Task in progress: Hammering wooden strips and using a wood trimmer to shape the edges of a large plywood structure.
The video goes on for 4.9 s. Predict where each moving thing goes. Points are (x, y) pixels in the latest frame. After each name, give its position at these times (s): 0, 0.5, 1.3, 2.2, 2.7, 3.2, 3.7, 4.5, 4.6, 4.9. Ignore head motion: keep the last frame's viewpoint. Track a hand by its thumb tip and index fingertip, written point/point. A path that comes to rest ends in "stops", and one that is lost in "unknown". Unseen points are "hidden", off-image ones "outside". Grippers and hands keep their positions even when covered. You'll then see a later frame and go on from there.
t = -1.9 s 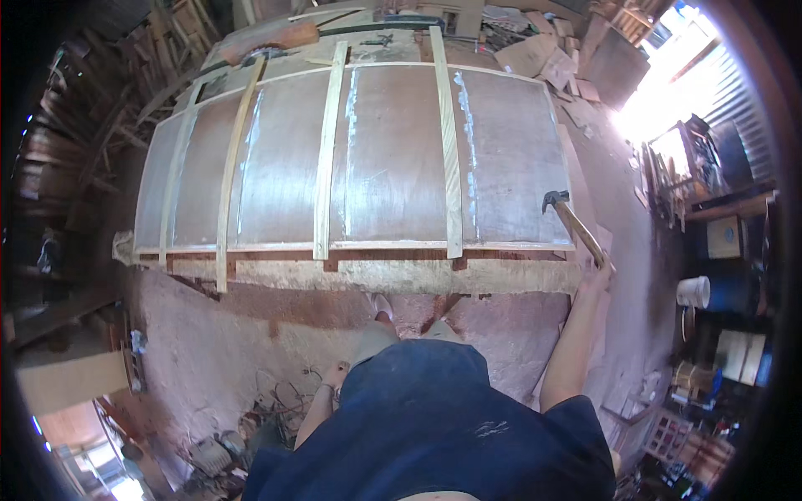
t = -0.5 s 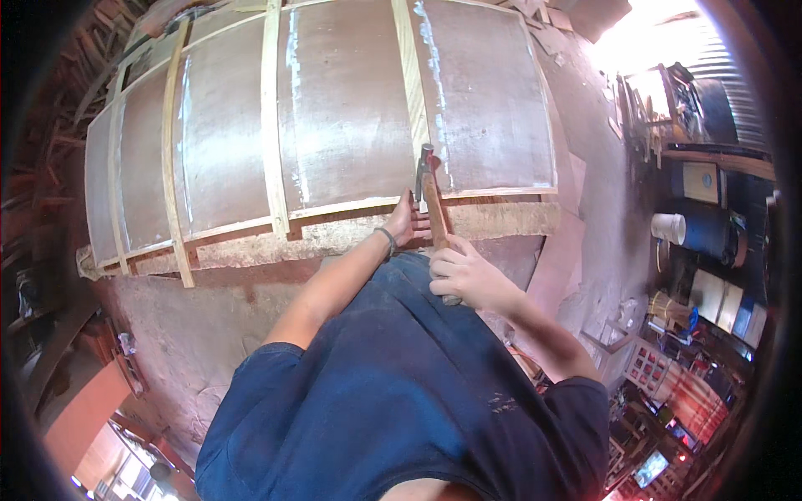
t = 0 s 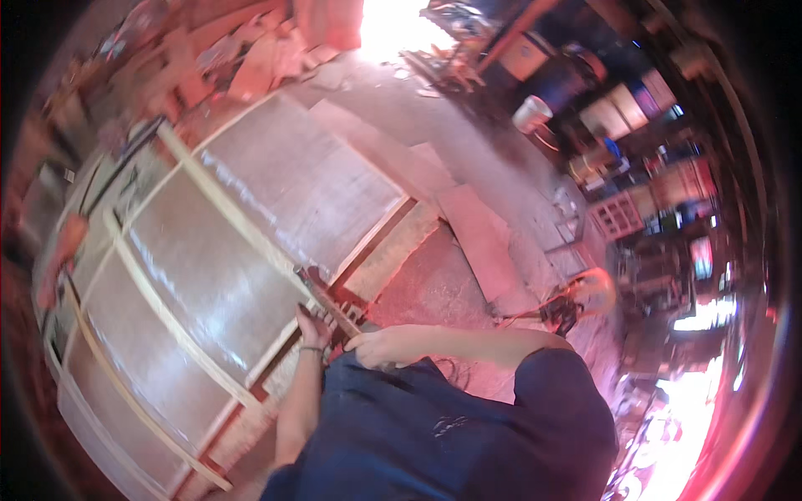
claw hammer with wooden handle: (333, 308) (318, 293) (273, 315) (318, 241) (314, 239) (250, 335) (249, 394) (223, 376) (229, 393) (214, 389)
pale wood strip with wavy grain: (232, 213) (224, 206) (213, 210) (175, 220) (219, 244) (200, 267) stops
pale cream wood strip: (169, 323) (169, 323) (169, 323) (169, 323) (169, 323) (171, 318) (172, 310) (171, 306) (169, 308) (161, 310)
left hand: (294, 302)/(318, 298) (299, 295)/(318, 294) (265, 322)/(279, 325) (202, 321)/(211, 315) (300, 349)/(303, 344) (263, 384)/(262, 382) (249, 371)/(255, 362) (239, 375)/(256, 361) (240, 375)/(257, 362) (233, 380)/(252, 368)
right hand: (377, 370)/(373, 366) (331, 348)/(318, 331) (280, 320)/(285, 315) (301, 245)/(307, 245) (298, 254)/(305, 249) (251, 345)/(241, 341) (266, 397)/(257, 402) (230, 385)/(225, 382) (235, 398)/(232, 400) (217, 394)/(216, 391)

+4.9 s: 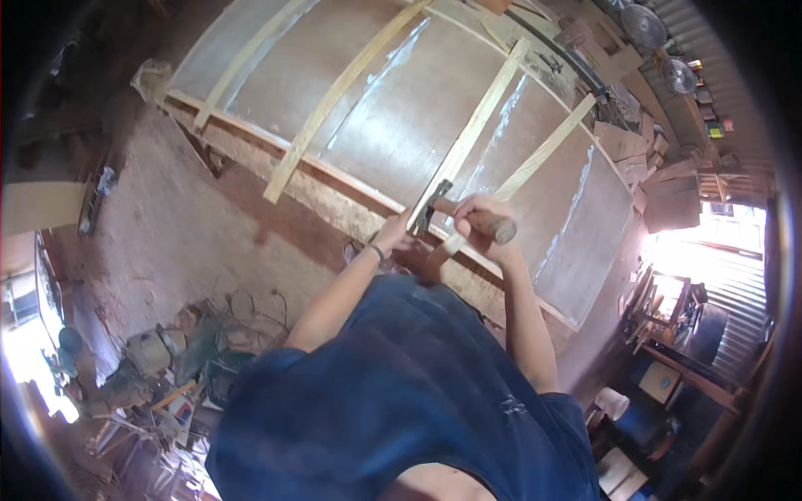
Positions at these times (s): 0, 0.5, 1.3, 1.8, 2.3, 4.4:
claw hammer with wooden handle: (467, 215) (523, 262) (528, 265) (528, 263) (530, 264) (283, 156)
pale cream wood strip: (476, 125) (491, 117) (455, 105) (528, 146) (520, 171) (422, 78)
orange-brown wood strip: (336, 91) (336, 91) (336, 91) (336, 91) (336, 91) (362, 87)
left hand: (409, 204)/(418, 221) (459, 174)/(463, 196) (423, 226)/(421, 220) (438, 250)/(432, 238) (444, 254)/(440, 229) (309, 179)/(315, 168)
right hand: (461, 217)/(465, 217) (527, 246)/(532, 251) (537, 248)/(536, 257) (537, 241)/(536, 247) (540, 245)/(540, 253) (270, 184)/(271, 172)

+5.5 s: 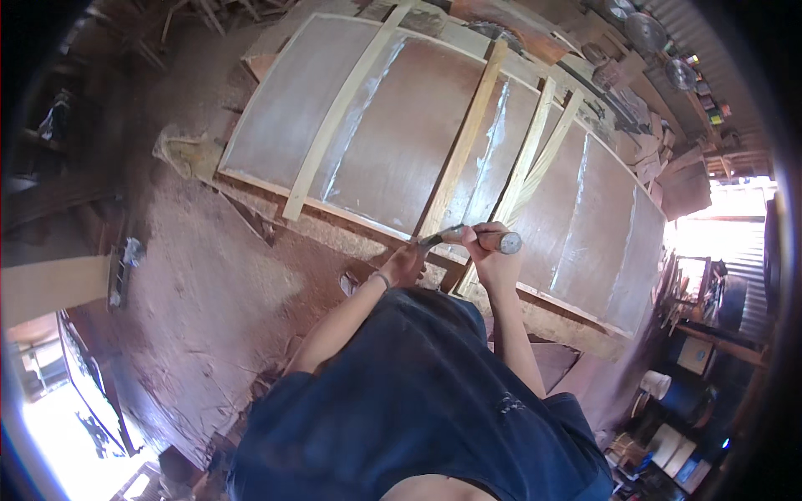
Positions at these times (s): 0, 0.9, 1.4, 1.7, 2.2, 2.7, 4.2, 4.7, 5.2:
claw hammer with wooden handle: (470, 237) (558, 287) (567, 286) (523, 232) (297, 193) (300, 214) (316, 129) (329, 149) (411, 141)
orange-brown wood strip: (465, 142) (547, 170) (547, 177) stops
pale beige wood strip: (341, 104) (341, 104) (341, 104) (346, 104) (362, 98) (363, 98) (341, 72) (356, 87) (368, 94)
left hand: (421, 237)/(429, 250) (483, 243)/(476, 250) (450, 249)/(442, 237) (324, 210)/(312, 203) (313, 202)/(320, 199) (315, 192)/(331, 196) (302, 161)/(311, 181) (297, 204)/(307, 212) (304, 220)/(310, 234)
right hand: (468, 233)/(478, 240) (570, 262)/(566, 273) (592, 269)/(587, 276) (534, 216)/(536, 224) (296, 218)/(290, 210) (293, 261)/(286, 253) (325, 111)/(347, 125) (319, 147)/(331, 144) (383, 140)/(388, 149)

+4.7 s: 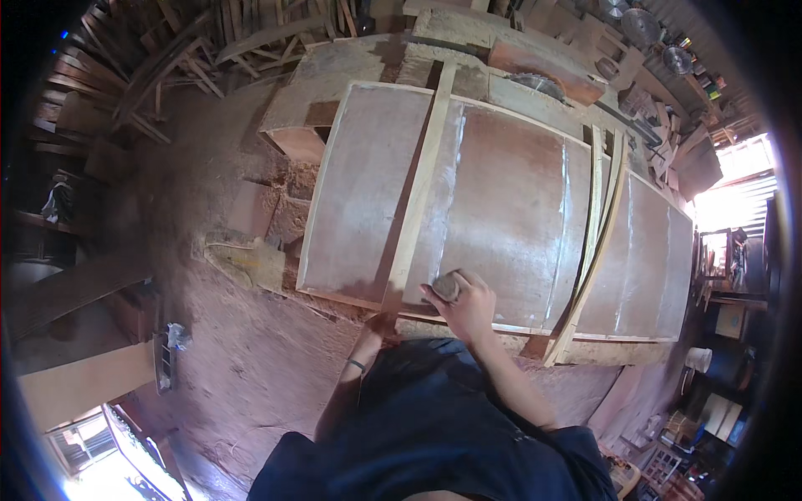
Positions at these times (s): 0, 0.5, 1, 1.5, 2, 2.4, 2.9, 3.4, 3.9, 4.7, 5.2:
claw hammer with wooden handle: (446, 289) (495, 240) (477, 74) (460, 67) (466, 68) (468, 72) (502, 176) (546, 343) (615, 350) (602, 339) (604, 338)
pale beige wood strip: (421, 182) (427, 181) (442, 191) (433, 197) (434, 209) (429, 213) (430, 177) (454, 202) (563, 235) (588, 219) (588, 219)
left hand: (386, 313)/(394, 315) (388, 320)/(396, 331) (387, 343)/(393, 347) (389, 361)/(388, 347) (391, 361)/(390, 347) (389, 362)/(390, 350) (380, 314)/(392, 329) (376, 312)/(374, 337) (512, 308)/(508, 321) (526, 132)/(528, 121) (525, 132)/(527, 125)
right hand: (433, 287)/(448, 284) (468, 243)/(473, 250) (459, 69)/(463, 72) (447, 58)/(453, 65) (451, 63)/(454, 71) (450, 64)/(452, 71) (486, 171)/(485, 183) (537, 332)/(534, 341) (618, 331)/(608, 333) (598, 326)/(602, 323) (602, 329)/(604, 328)

